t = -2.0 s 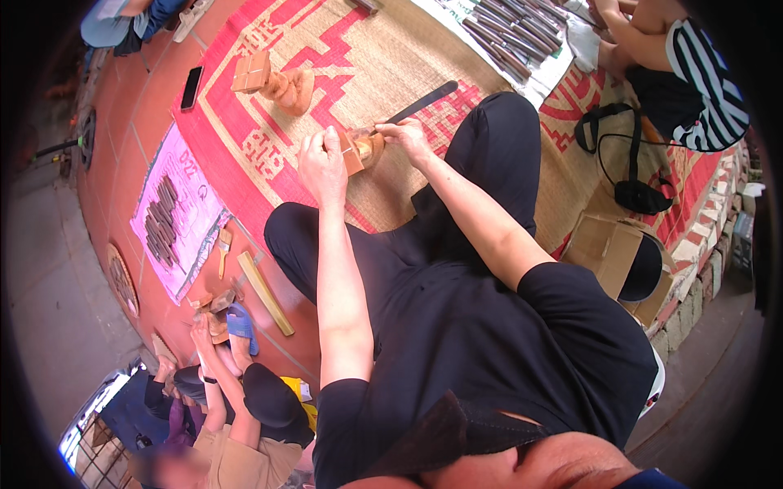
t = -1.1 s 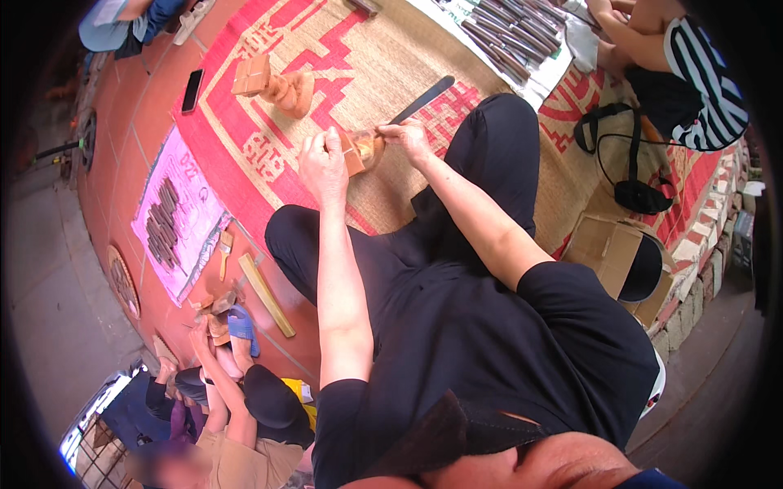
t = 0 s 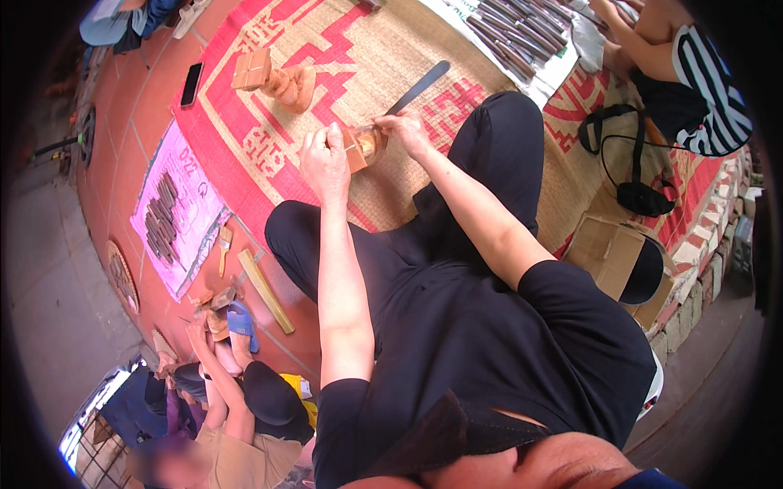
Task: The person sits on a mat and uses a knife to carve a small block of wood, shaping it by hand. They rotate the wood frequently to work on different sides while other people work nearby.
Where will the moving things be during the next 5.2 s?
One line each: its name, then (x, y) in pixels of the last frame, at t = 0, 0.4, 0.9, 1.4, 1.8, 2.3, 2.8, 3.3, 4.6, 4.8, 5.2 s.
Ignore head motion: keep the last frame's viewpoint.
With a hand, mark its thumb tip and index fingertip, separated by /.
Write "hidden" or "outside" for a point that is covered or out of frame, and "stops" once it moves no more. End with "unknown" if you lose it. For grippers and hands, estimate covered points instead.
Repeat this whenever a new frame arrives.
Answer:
long dark carving knife: (412, 93) (417, 91) (417, 92) (405, 95) (403, 95) (403, 85) (403, 88) (399, 92) (430, 93) stops
wooden carving with square block end: (361, 147) (361, 146) (361, 147) (361, 146) (362, 147) (361, 148) (359, 150) (359, 148) (357, 150) (360, 147) (342, 160)
left hand: (334, 125)/(332, 133) (335, 127)/(333, 134) (334, 126)/(331, 131) (335, 127)/(333, 132) (335, 128)/(332, 134) (335, 130)/(332, 136) (333, 130)/(331, 135) (334, 129)/(332, 133) (361, 156)/(310, 142) (366, 139)/(325, 119) (338, 177)/(300, 163)
right hand: (381, 118)/(377, 117) (384, 116)/(381, 112) (381, 117)/(376, 114) (372, 126)/(372, 125) (371, 124)/(371, 122) (374, 115)/(374, 112) (371, 119)/(369, 115) (373, 121)/(369, 118) (397, 118)/(397, 119) stops

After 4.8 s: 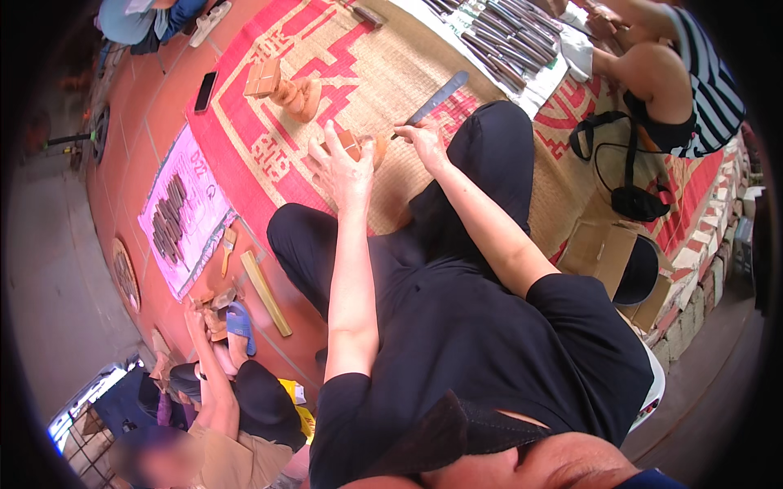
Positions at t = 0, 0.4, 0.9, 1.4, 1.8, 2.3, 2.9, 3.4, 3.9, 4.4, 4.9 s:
long dark carving knife: (431, 104) (429, 101) (425, 104) (422, 106) (422, 107) (383, 114) (406, 105) (420, 105) (422, 102) (424, 107) (420, 109)
wooden carving with square block end: (360, 152) (343, 164) (322, 164) (319, 162) (320, 159) (324, 147) (343, 146) (342, 151) (349, 153) stops
left hand: (366, 144)/(329, 124) (338, 179)/(304, 165) (290, 177)/(283, 180) (282, 173)/(280, 177) (275, 167)/(270, 171) (293, 138)/(274, 143) (330, 146)/(293, 139) (317, 150)/(306, 155) (320, 150)/(314, 151) stops
right hand: (399, 129)/(397, 127) (400, 130)/(399, 128) (397, 132)/(395, 131) (394, 134)/(393, 135) (393, 135)/(392, 134) (360, 152)/(359, 149) (380, 138)/(377, 137) (390, 131)/(389, 131) (389, 128)/(389, 125) (392, 123)/(388, 122) (389, 129)/(388, 123)

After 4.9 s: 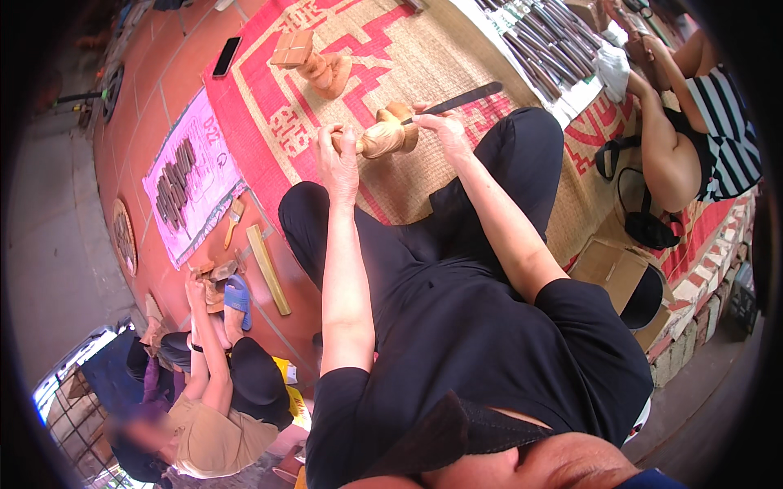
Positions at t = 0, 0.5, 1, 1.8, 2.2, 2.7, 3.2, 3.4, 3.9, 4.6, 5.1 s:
long dark carving knife: (453, 103) (434, 107) (433, 107) (441, 105) (444, 105) (443, 103) (433, 110) (445, 103) stops
right hand: (419, 119)/(417, 112) (398, 129)/(397, 121) (400, 128)/(396, 117) (405, 121)/(401, 108) (408, 118)/(404, 107) (407, 120)/(403, 110) (402, 127)/(398, 115) (411, 118)/(408, 107) (406, 123)/(403, 112) (412, 118)/(407, 111) (406, 121)/(404, 110)

